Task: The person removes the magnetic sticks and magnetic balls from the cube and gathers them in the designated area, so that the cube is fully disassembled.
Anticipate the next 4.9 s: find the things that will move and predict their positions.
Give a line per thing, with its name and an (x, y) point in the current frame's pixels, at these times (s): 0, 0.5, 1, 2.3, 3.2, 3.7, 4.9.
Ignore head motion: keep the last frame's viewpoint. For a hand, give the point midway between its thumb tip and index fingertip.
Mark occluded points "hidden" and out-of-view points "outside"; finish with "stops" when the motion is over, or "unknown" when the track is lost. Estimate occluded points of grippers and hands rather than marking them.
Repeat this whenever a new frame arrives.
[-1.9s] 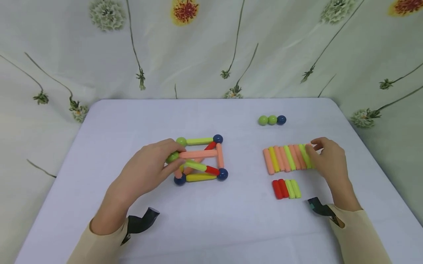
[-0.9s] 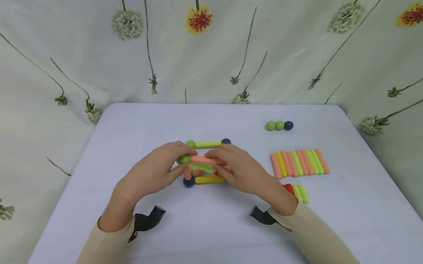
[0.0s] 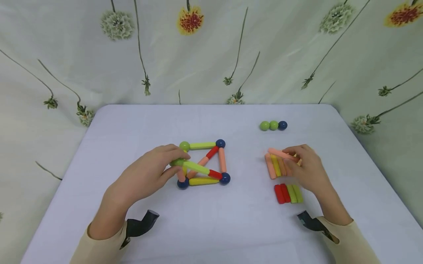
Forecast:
long pink magnetic stick: (283, 155) (320, 152) (321, 159) stops
long lime green magnetic stick: (196, 167) (196, 167) (196, 167) (196, 167) (195, 170) (197, 171) (256, 145)
right hand: (275, 155) (314, 153) (314, 160) (239, 154) (180, 170) (184, 172) (245, 137)

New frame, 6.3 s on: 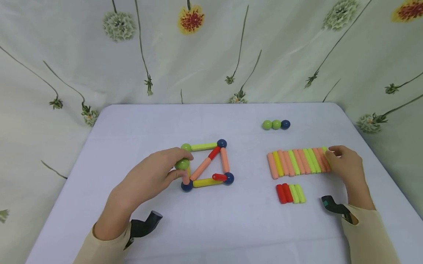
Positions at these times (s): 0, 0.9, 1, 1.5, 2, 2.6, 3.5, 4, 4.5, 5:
short red magnetic stick: (219, 177) (219, 179) (224, 179) (238, 188) (278, 174) (307, 189) (306, 192) stops
green magnetic ball: (182, 164) (181, 165) (181, 164) (180, 164) (181, 164) (180, 162) (183, 166) (191, 175) (223, 148) (272, 122)
left hand: (181, 170) (180, 170) (179, 170) (179, 170) (179, 170) (179, 168) (181, 182) (183, 184) (183, 183) (181, 180)

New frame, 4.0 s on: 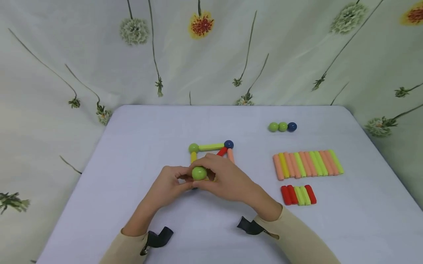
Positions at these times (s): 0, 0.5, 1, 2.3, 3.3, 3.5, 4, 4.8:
green magnetic ball: (199, 173) (230, 147) (279, 123) (301, 126) stops
long pink magnetic stick: (194, 175) (194, 176) (193, 173) (192, 173) (193, 175) (198, 182) (211, 202) (330, 150)
right hand: (185, 177) (216, 147) (266, 121) (293, 126) (200, 166) (182, 183) (208, 200) (322, 151)

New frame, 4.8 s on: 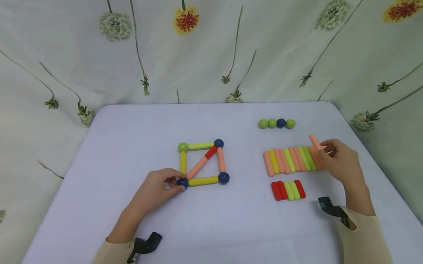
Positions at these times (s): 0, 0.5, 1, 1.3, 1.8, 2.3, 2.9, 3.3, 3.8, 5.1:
long pink magnetic stick: (318, 146) (328, 154) stops
dark blue magnetic ball: (223, 177) (223, 177) (223, 177) (223, 177) (223, 179) (221, 180) (229, 180) (253, 159) (297, 119) (299, 125)
left hand: (178, 183) (177, 183) (178, 184) (183, 183) (196, 183) stops
right hand: (310, 147) (322, 156) (312, 149) (273, 150) (211, 181) (209, 182) (215, 181) (242, 160) (287, 121) (294, 125)

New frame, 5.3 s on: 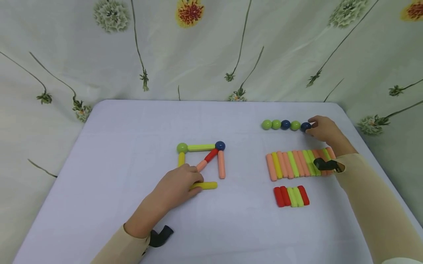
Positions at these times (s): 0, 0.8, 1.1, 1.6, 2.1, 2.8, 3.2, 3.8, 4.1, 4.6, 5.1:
long pink magnetic stick: (222, 164) (222, 164) (222, 164) (221, 166) (220, 165) (298, 148) (338, 151) (340, 158) (341, 159) (344, 162) (344, 162)
long yellow magnetic stick: (204, 186) (202, 187) (202, 187) (207, 190) (205, 191) (198, 190) (198, 190) (198, 190) (206, 191) (205, 191) (202, 196)
long pink magnetic stick: (201, 166) (201, 166) (201, 166) (197, 179) (197, 178) (194, 174) (194, 172) (196, 173) stops
left hand: (194, 188) (179, 179) (172, 180) (176, 189) (185, 182) (180, 180) (179, 179) (181, 181) (186, 185) (181, 195) (179, 193)
right hand: (299, 126) (302, 129) (284, 139) (233, 171) (209, 163) (285, 146) (326, 147) (332, 153) (301, 154) (206, 189) (194, 194)

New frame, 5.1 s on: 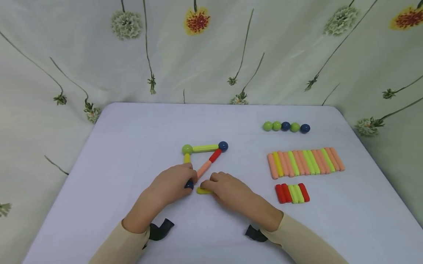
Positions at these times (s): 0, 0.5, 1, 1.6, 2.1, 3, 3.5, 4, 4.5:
long pink magnetic stick: (324, 161) (324, 161) (324, 161) (324, 161) (315, 160) (303, 160) stops
long lime green magnetic stick: (329, 161) (329, 161) (329, 161) (329, 161) (320, 160) (308, 159) stops
long pink magnetic stick: (333, 160) (333, 160) (333, 160) (333, 160) (325, 159) (313, 159) stops
long pink magnetic stick: (338, 158) (338, 158) (338, 158) (338, 158) (330, 158) (318, 158) stops
long yellow magnetic stick: (208, 191) (257, 171) (320, 150) (342, 155) (333, 154) (324, 159) stops
long pink magnetic stick: (203, 169) (203, 169) (203, 169) (203, 169) (203, 169) (203, 169) (196, 179) (205, 179) (214, 168)
row of long magnetic sticks: (297, 163) (297, 163) (297, 163) (297, 163) (289, 162) (281, 162) stops
right hand: (199, 189) (247, 170) (310, 149) (333, 155) (324, 154) (242, 160) (188, 182) (193, 183) (202, 163)

